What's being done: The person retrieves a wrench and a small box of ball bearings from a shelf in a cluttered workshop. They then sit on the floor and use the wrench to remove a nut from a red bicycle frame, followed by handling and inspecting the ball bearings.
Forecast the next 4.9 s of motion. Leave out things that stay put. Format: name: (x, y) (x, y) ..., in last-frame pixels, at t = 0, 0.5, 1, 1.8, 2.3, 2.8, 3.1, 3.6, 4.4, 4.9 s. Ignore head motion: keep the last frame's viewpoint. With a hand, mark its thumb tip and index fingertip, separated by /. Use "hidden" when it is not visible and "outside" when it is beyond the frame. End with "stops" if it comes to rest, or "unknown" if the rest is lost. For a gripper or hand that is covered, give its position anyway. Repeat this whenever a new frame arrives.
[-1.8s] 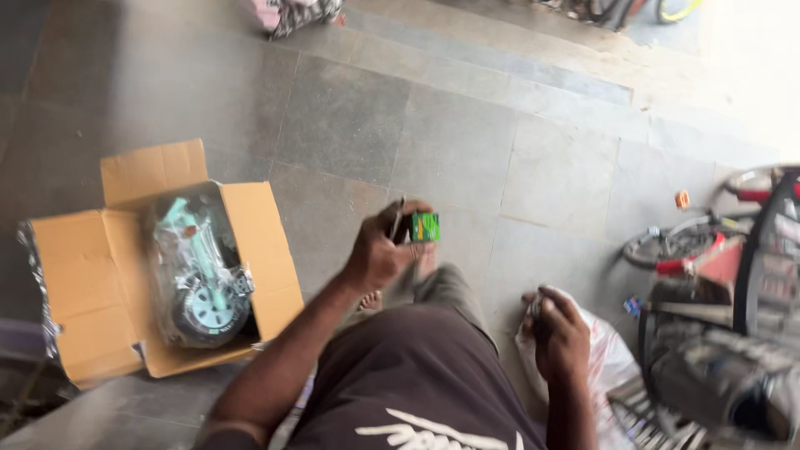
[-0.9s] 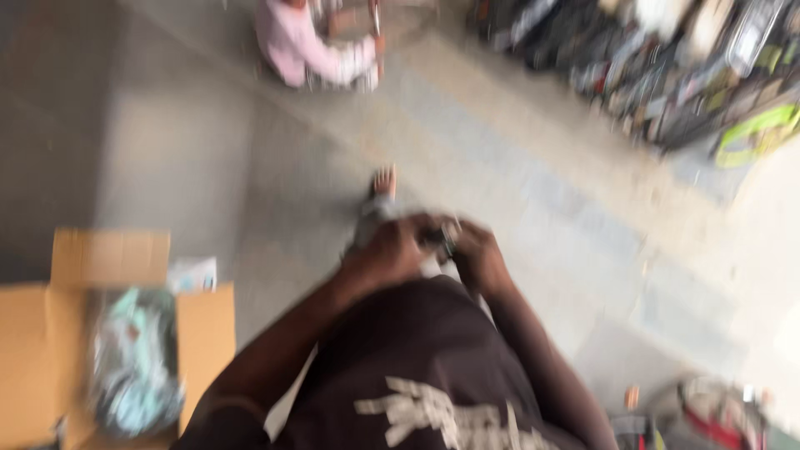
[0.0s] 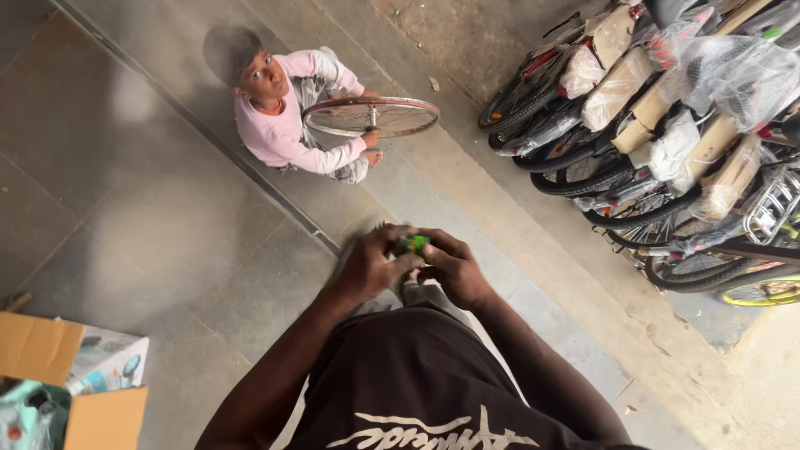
small green box: (418, 244) (480, 176) (498, 68) outside outside outside outside outside outside outside
flat dark wrench: hidden hidden (471, 115) outside outside hidden hidden hidden hidden outside
left hand: (417, 262)/(409, 232) (473, 194)/(466, 172) (485, 130)/(476, 127) outside outside outside outside outside outside outside
right hand: (429, 250)/(413, 239) (492, 172)/(471, 179) (490, 135)/(481, 139) outside outside outside outside outside outside outside

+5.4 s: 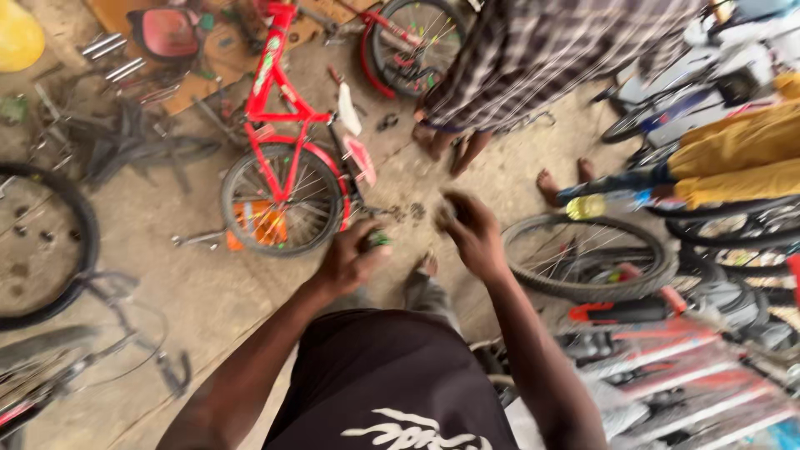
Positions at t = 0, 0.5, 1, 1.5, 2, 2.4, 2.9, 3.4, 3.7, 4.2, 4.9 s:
small green box: (378, 239) (396, 214) (407, 132) (356, 4) outside outside outside outside outside hidden hidden
silver bearing cup: (446, 212) (478, 91) outside outside outside outside outside outside outside outside outside
left hand: (386, 248)/(385, 228) (419, 206)/(404, 196) (430, 115)/(415, 113) outside outside outside outside outside outside outside outside
right hand: (443, 215)/(443, 192) (481, 31)/outside outside outside outside outside outside outside outside outside outside

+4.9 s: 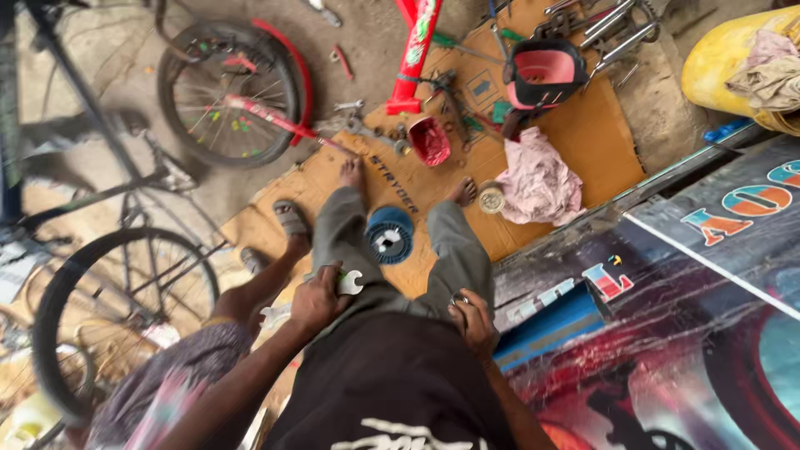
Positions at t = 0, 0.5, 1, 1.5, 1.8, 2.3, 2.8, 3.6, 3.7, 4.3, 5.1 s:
flat dark wrench: (315, 296) (400, 178) (400, 170) (395, 187) stops
silver bearing cup: (460, 299) (500, 138) (511, 124) (448, 139) (429, 136) (389, 100) (389, 105) (399, 104) stops
small red bicycle frame: (416, 50) (416, 50) (416, 50) (416, 50) (416, 50) (398, 99) (398, 93) (406, 83) (408, 82) (418, 73) (427, 68)
left hand: (348, 294)/(338, 259) (415, 201)/(419, 185) (416, 198)/(422, 193) (447, 131)/(457, 135) (426, 128)/(435, 119) (385, 100)/(389, 100) (389, 105)/(388, 100) (326, 68)/(334, 59) (320, 68)/(325, 57) (418, 85)/(423, 82) (388, 78)/(405, 78)
right hand: (452, 302)/(457, 298) (500, 141)/(502, 137) (512, 128)/(510, 126) (446, 148)/(448, 144) (430, 140)/(425, 128) (422, 117)/(425, 98) (423, 110)/(424, 92) (423, 90)/(418, 91) (425, 90)/(420, 92) (433, 91)/(428, 93) (381, 155)/(378, 150)

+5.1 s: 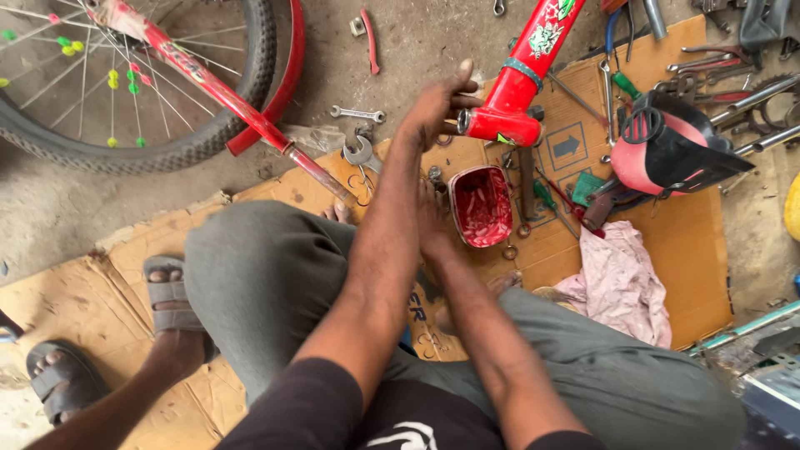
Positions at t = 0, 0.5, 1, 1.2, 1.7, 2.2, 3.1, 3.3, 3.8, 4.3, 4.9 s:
large silver double-ended wrench: (368, 157) (366, 157) (398, 164) (412, 166) (442, 193) (458, 163) (452, 180) (473, 194) (549, 204) (500, 211) (390, 229)
small red bicycle frame: (521, 77) (521, 77) (521, 77) (521, 77) (521, 77) (521, 77) (521, 77) (521, 77) (532, 80) (521, 111) (510, 122)
left hand: (466, 64)/(475, 87) (475, 80)/(474, 100) (487, 47)/(486, 65) outside outside (452, 1)/(453, 16) (479, 46)/(479, 55) (491, 78)/(475, 90) (513, 96)/(502, 109) (509, 86)/(497, 108) (449, 74)/(450, 84)
right hand: (397, 206)/(392, 198) (385, 200)/(383, 193) (394, 194)/(395, 192) (417, 187)/(411, 177) (441, 179)/(436, 174) (445, 171)/(438, 163) (445, 186)/(438, 179) (459, 208)/(456, 196) (524, 209)/(524, 194) (476, 222)/(477, 211) (424, 260)/(433, 250)

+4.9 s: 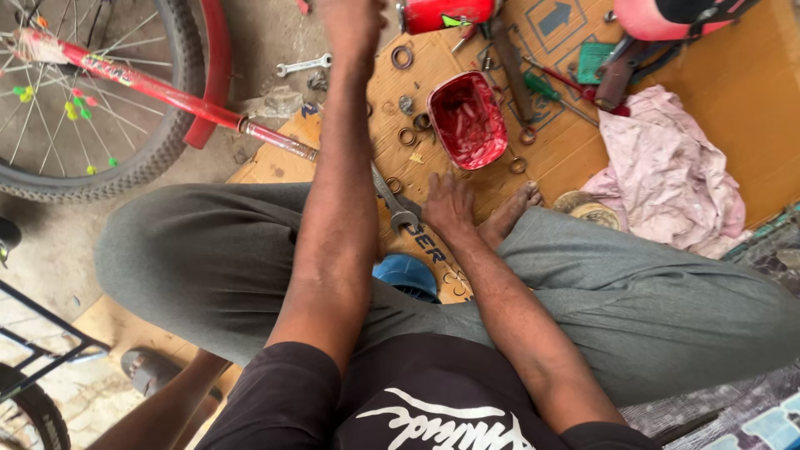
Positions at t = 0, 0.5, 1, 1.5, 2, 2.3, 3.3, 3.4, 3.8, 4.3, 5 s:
tub of red grease: (468, 120) (468, 120) (492, 107) (577, 97) (577, 109) (471, 91) (456, 89) stops
red bicycle fork with front wheel: (88, 65) (88, 65) (88, 65) (88, 65) (88, 65) (88, 65) (155, 117) (152, 117) (147, 117) stops
left hand: outside (396, 76)/(396, 86) (454, 80)/(452, 88) (437, 107)/(433, 105) (343, 85)/(348, 68) (281, 131)/(287, 98) (290, 146)/(286, 134) (291, 147)/(285, 134) (290, 150)/(286, 135) (289, 149)/(285, 135) (310, 123)/(302, 112)
right hand: (427, 199)/(435, 186) (505, 151)/(498, 151) (527, 148)/(523, 143) (612, 135)/(612, 139) (590, 147)/(587, 154) (505, 138)/(505, 134) (517, 102)/(487, 72) (512, 81)/(484, 62) (511, 86)/(499, 77) (497, 77)/(476, 60) (525, 106)/(497, 84)

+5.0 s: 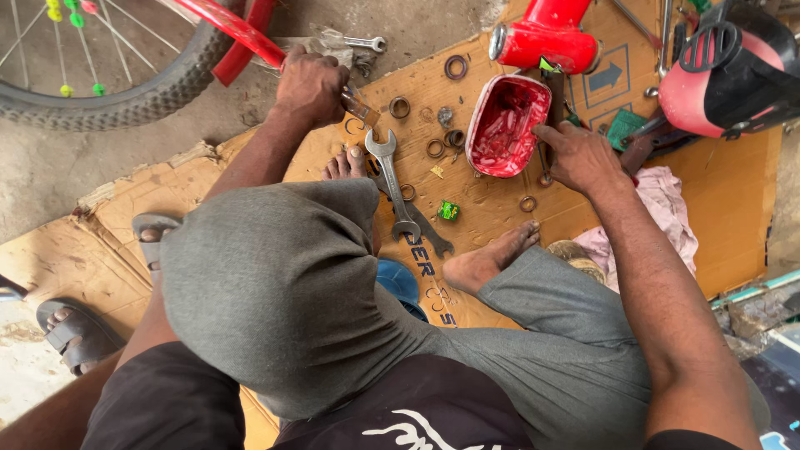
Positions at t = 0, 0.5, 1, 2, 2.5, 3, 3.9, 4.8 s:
red bicycle fork with front wheel: (144, 40) (124, 49) (113, 47) (128, 44) (128, 43) (122, 27) (133, 32) (118, 35)
left hand: (339, 106)/(335, 92) (335, 97)/(337, 85) stops
right hand: (560, 156)/(541, 127) (406, 146)/(387, 110) (392, 146)/(363, 116) (390, 150)/(382, 105) (392, 145)/(368, 117) (393, 143)/(379, 114) (499, 159)/(498, 127) (401, 154)/(378, 124)

